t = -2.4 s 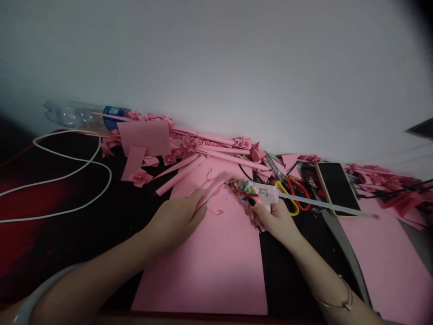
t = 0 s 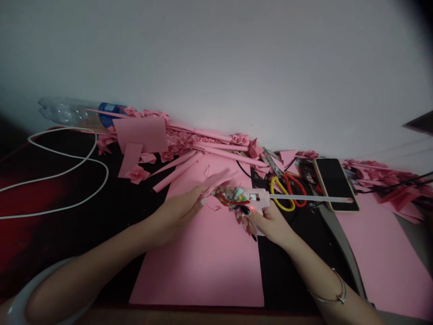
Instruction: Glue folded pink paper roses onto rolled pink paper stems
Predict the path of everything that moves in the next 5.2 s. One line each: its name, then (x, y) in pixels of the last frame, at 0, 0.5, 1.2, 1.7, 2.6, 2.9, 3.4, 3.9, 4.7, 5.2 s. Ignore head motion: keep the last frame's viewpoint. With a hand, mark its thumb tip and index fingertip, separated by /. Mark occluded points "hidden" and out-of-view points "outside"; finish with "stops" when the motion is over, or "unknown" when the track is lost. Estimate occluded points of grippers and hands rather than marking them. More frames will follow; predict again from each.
left hand: (207, 197)/(217, 191) (205, 197)/(214, 184) (204, 195)/(211, 183) (205, 196)/(211, 184) (205, 194)/(212, 186) stops
right hand: (243, 209)/(241, 210) (243, 209)/(245, 221) (244, 213)/(244, 225) (242, 210)/(239, 226) (240, 209)/(247, 223) (241, 211)/(236, 224) (242, 209)/(243, 228) (240, 209)/(247, 222) (240, 209)/(247, 222) (239, 217)/(240, 217)

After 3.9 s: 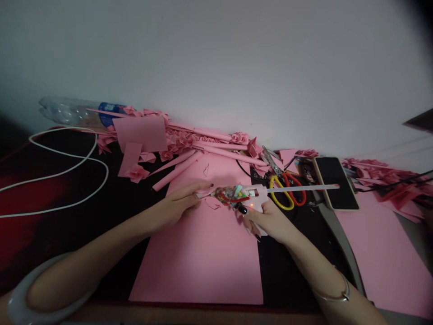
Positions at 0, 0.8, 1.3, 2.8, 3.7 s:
right hand: (239, 207)/(246, 221) (239, 208)/(246, 220) (238, 215)/(239, 215) (239, 210)/(244, 222) (237, 207)/(245, 218)

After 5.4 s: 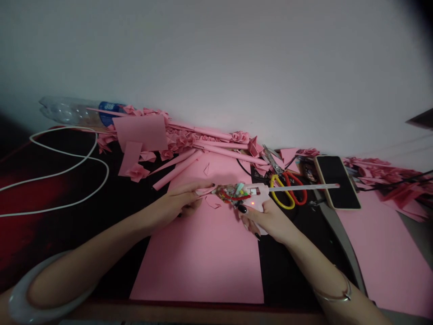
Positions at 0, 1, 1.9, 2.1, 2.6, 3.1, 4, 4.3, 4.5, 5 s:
pale pink hot glue gun: (247, 192) (246, 199) (245, 199) (245, 199) (245, 198) (246, 199) (254, 196) (260, 186) (249, 184) (238, 181)
narrow folded pink paper strip: (214, 186) (215, 186) (215, 186) (215, 186) (215, 186) (215, 186) (212, 182) (204, 170) (198, 165) (223, 193)
left hand: (207, 191)/(214, 186) (208, 191)/(213, 186) (209, 190)/(214, 186) (208, 191)/(212, 186) (209, 191)/(213, 186) (209, 191)/(213, 186) (203, 186)/(211, 181) (193, 177)/(202, 167) (186, 174)/(196, 159) (202, 194)/(214, 182)
right hand: (239, 207)/(245, 220) (238, 213)/(233, 208) (238, 212)/(234, 208) (238, 212)/(238, 214) (237, 211)/(237, 214) (236, 211)/(236, 216) (243, 207)/(240, 204) (255, 199)/(253, 193) (252, 198)/(253, 184) (253, 196)/(254, 178)

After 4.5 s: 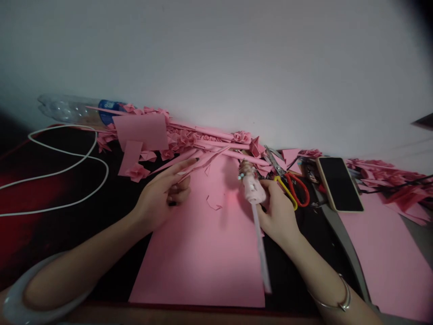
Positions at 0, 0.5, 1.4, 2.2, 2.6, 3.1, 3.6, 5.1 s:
pale pink hot glue gun: (251, 185) (240, 183) stops
narrow folded pink paper strip: (200, 165) (225, 194) (219, 198) (219, 200) (218, 201) (218, 201) (218, 201) (217, 204)
left hand: (187, 174)/(197, 160) (204, 195)/(215, 183) (203, 194)/(213, 188) (206, 202)/(208, 200) (205, 202)/(207, 206) (205, 203)/(208, 205) (205, 200)/(207, 200) (203, 206)/(209, 208)
right hand: (253, 199)/(255, 185) (255, 197)/(256, 180) (249, 206)/(242, 204) (250, 208)/(240, 204) (249, 209)/(239, 205) (248, 208)/(239, 206) (248, 208)/(240, 204) (247, 211)/(236, 208)

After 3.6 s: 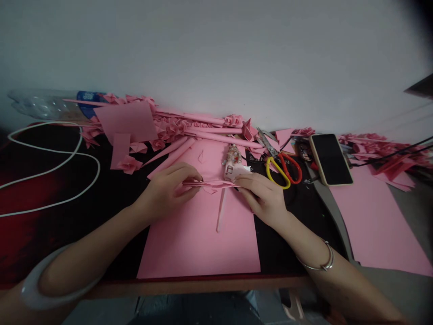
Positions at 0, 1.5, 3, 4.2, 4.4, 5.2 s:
narrow folded pink paper strip: (211, 184) (211, 188) (211, 188) (203, 175) (202, 176) (193, 166)
left hand: (198, 184)/(201, 184) (198, 190)/(203, 192) (201, 190)/(205, 194) (194, 180)/(197, 182) (195, 181)/(197, 182) (190, 172)/(189, 174)
right hand: (241, 188)/(232, 186) (240, 191)/(229, 189) (241, 190)/(230, 187) (254, 172)/(252, 160) (253, 175)/(250, 161) (247, 182)/(246, 167)

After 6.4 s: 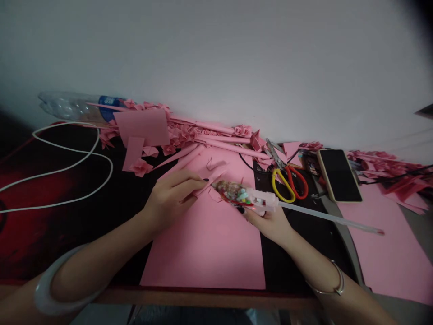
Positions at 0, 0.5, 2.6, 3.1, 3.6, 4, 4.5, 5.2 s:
pale pink hot glue gun: (250, 198) (249, 199) (241, 216) (242, 211) (249, 198) (264, 179) (265, 179) (260, 181)
narrow folded pink paper strip: (208, 182) (208, 184) hidden hidden hidden (203, 169) (204, 171) (204, 175)
right hand: (242, 208)/(241, 211) (242, 210)/(242, 214) (237, 220)/(235, 221) (239, 217)/(239, 222) (244, 206)/(242, 209) (255, 190)/(253, 185) (253, 190)/(251, 185) (251, 191)/(247, 186)

